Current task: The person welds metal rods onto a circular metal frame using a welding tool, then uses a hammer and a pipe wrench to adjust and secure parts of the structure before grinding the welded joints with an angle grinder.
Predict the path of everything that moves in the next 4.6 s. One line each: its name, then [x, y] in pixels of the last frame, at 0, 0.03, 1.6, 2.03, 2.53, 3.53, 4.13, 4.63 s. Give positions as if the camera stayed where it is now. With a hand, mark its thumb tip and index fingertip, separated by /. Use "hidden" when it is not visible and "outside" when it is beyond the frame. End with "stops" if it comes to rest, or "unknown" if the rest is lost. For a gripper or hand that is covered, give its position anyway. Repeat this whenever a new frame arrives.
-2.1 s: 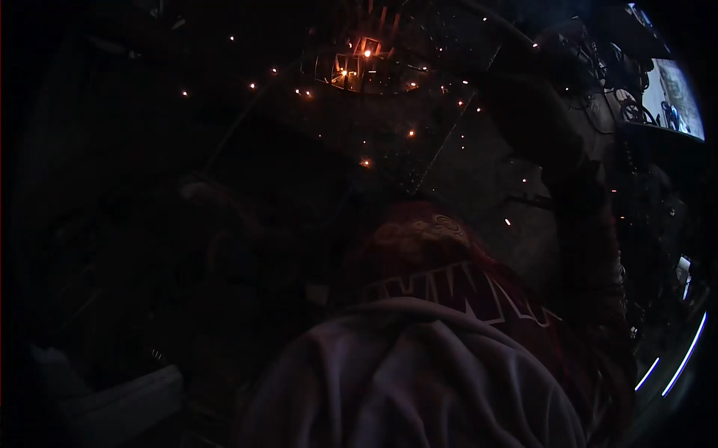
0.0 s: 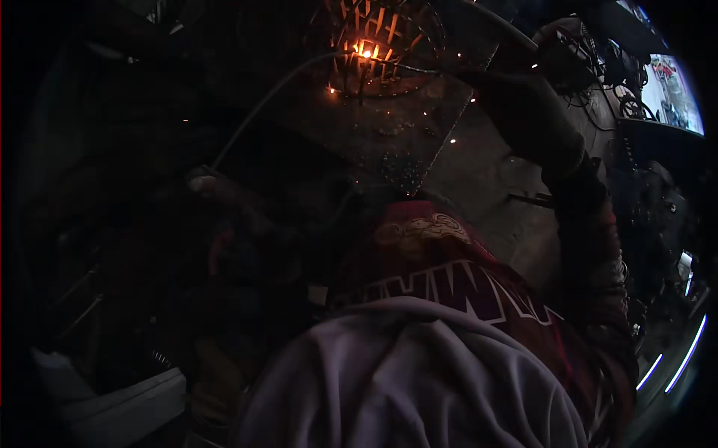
welding electrode holder with electrode: [238, 202] [237, 205] [236, 202] [245, 206] [235, 202] [258, 224] [262, 261] [243, 244]
thin metal rod: [421, 68] [419, 69] hidden [430, 52] [448, 52] [356, 198] [355, 218] [342, 208]
metal-handled hammer: [496, 21] [496, 21] [496, 21] [496, 21] [496, 21] [496, 21] outside [404, 131]
left hand: [293, 213]/[277, 196] [293, 214]/[276, 197] [246, 214]/[237, 194] [278, 214]/[266, 200] [291, 212]/[276, 195] [284, 208]/[273, 194] [274, 238]/[263, 224] [256, 229]/[246, 213]
right hand: [482, 93]/[461, 73] [482, 95]/[461, 76] [483, 84]/[465, 69] [481, 82]/[463, 66] [509, 87]/[490, 69] [468, 50]/[468, 27] [487, 13]/[495, 10] [434, 135]/[436, 115]

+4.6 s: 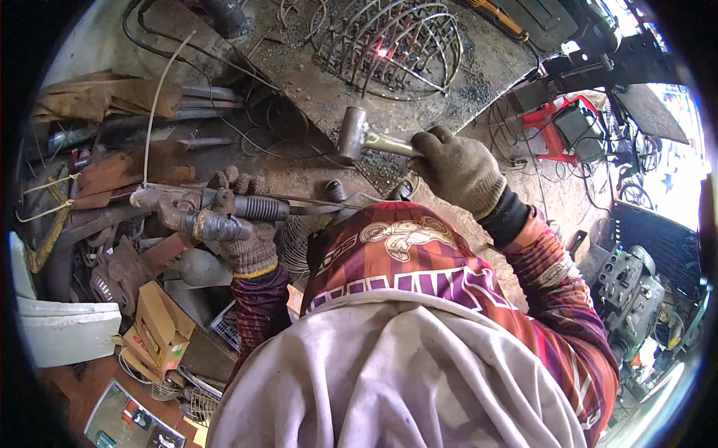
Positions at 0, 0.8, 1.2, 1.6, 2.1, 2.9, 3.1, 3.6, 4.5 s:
welding electrode holder with electrode: [208, 203] [201, 200] [199, 197] [196, 194] [191, 188] [186, 193] [187, 199] [191, 217] [409, 197]
thin metal rod: [309, 200] [297, 204] [295, 203] [292, 203] [284, 204] [280, 207] [280, 210] [286, 216] [441, 190]
metal-handled hammer: [387, 143] [389, 125] [404, 145] [416, 152] [389, 147] [403, 153] [399, 150] [493, 132] [507, 76]
left hand: [224, 193]/[220, 176] [214, 190]/[212, 175] [216, 190]/[213, 176] [215, 191]/[212, 174] [208, 185]/[213, 167] [203, 187]/[206, 168] [205, 191]/[205, 174] [211, 206]/[206, 189] [398, 194]/[368, 157]
right hand: [416, 156]/[425, 139] [416, 145]/[422, 131] [428, 168]/[433, 154] [417, 173]/[411, 173] [396, 143]/[375, 147] [409, 144]/[386, 149] [405, 140]/[380, 146] [483, 147]/[480, 143] [477, 218]/[461, 197]

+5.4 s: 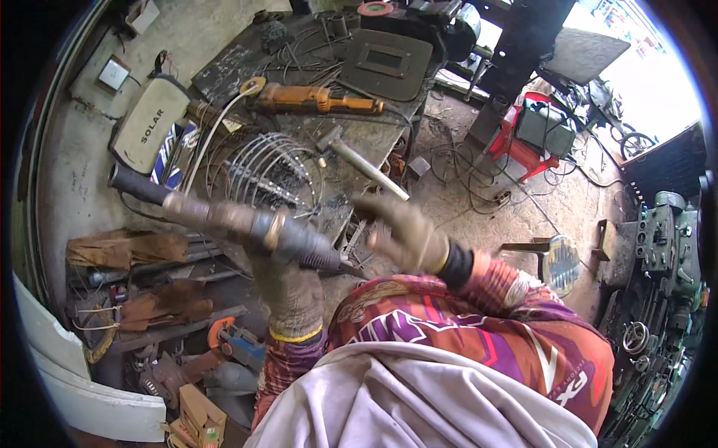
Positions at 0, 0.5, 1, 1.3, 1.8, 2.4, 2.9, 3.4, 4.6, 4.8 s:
welding electrode holder with electrode: [256, 226] [520, 32] [503, 18] [472, 23] [477, 47] [481, 39] stops
metal-handled hammer: [361, 164] [361, 164] [361, 164] [361, 164] [361, 164] [364, 171] [284, 279] stops
left hand: [295, 234]/[279, 206] [528, 85]/[503, 49] [418, 201]/[407, 190] [398, 246]/[386, 239] [392, 193]/[365, 199] [408, 208]/[384, 204] [331, 286]/[308, 293] [330, 288]/[292, 292] [325, 246]/[300, 243] [345, 214]/[320, 207]
right hand: [364, 229]/[357, 188] [499, 63]/[501, 58] [513, 28]/[495, 28] [479, 47]/[481, 41] [475, 62]/[480, 54] [475, 102]/[470, 89] [314, 171]/[326, 158] [323, 164]/[332, 156] [361, 128]/[360, 118] [350, 113]/[349, 116]

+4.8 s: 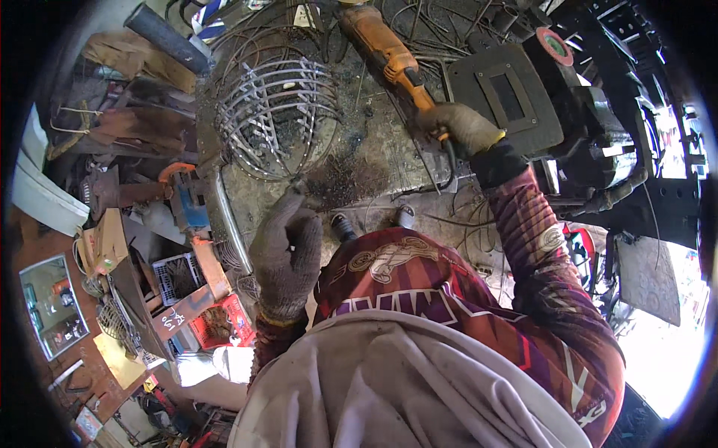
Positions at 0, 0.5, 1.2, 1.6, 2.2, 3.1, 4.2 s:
orange angle grinder: [392, 59] [420, 70] [438, 174] [434, 184] [438, 184] [436, 181] [440, 177]
left hand: [309, 223]/[292, 197] [412, 180]/[399, 145] [455, 206]/[449, 182] [435, 200]/[431, 192] [437, 205]/[436, 193] [434, 195]/[430, 179] [435, 187]/[427, 175]
right hand: [423, 113]/[422, 112] [459, 169]/[455, 144] [458, 269]/[461, 226] [448, 278]/[454, 233] [441, 278]/[450, 239] [442, 269]/[447, 235] [458, 274]/[464, 232]

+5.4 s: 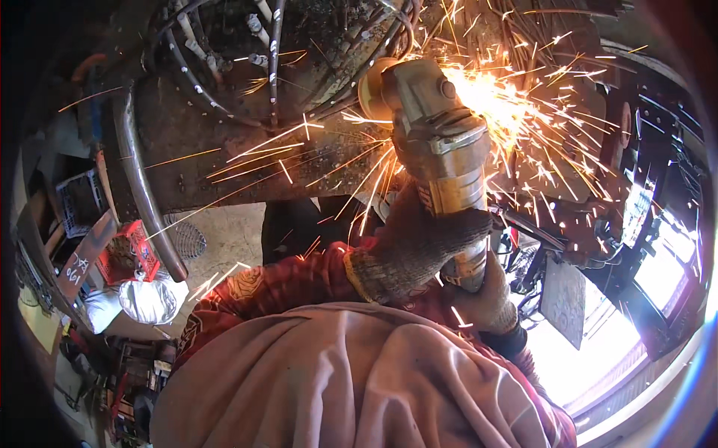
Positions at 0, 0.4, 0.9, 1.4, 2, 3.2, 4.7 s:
domed metal wire frame: [283, 47] [283, 47] [283, 47] [283, 47] [283, 47] outside [295, 4]
orange angle grinder: [447, 166] [446, 165] [453, 164] [472, 193] [518, 154] [521, 116] [510, 110]
T-shaped metal wrench: [521, 118] [521, 118] [521, 118] [521, 118] [521, 118] [521, 118] [545, 105]
left hand: [485, 219]/[478, 193] [479, 222]/[472, 192] [484, 221]/[469, 189] [501, 251]/[484, 206] [523, 172]/[503, 149] [397, 66]/[397, 50] [372, 185]/[390, 157]
right hand: [441, 282]/[459, 240] [439, 282]/[456, 237] [444, 284]/[459, 236] [453, 304]/[463, 248] [485, 238]/[460, 205] [465, 195]/[465, 171] [512, 136]/[512, 118]

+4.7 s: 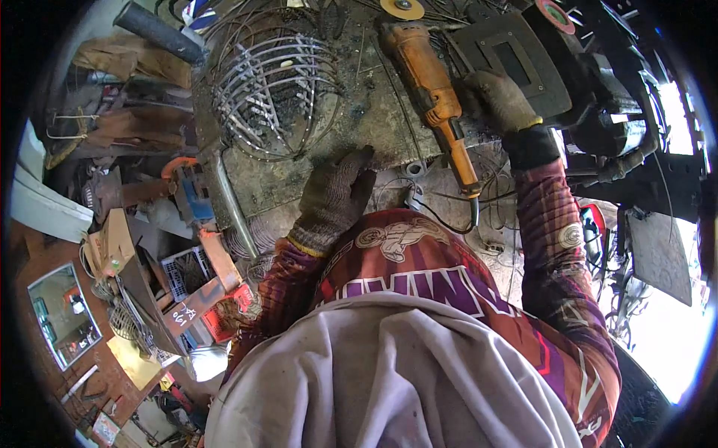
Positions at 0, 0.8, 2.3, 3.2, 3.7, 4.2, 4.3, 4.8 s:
metal-handled hammer: [230, 202] [230, 202] [230, 202] [230, 202] [230, 202] [227, 192] [228, 187] [234, 149]
T-shaped metal wrench: [460, 56] [380, 82] [369, 144] [361, 146] [355, 34] [336, 32] [339, 35] [336, 46]
left hand: [366, 175]/[367, 153] [365, 172]/[371, 157] [361, 181]/[363, 165] [316, 213]/[309, 200] [275, 195]/[258, 177] [257, 219]/[221, 201] [249, 218]/[218, 200] [284, 196]/[262, 175]
right hand: [469, 97]/[459, 85] [423, 138]/[423, 116] [439, 178]/[422, 149] [422, 165]/[426, 157] [392, 71]/[390, 74] [363, 64]/[367, 55] [364, 71]/[370, 62] [274, 167]/[283, 113]

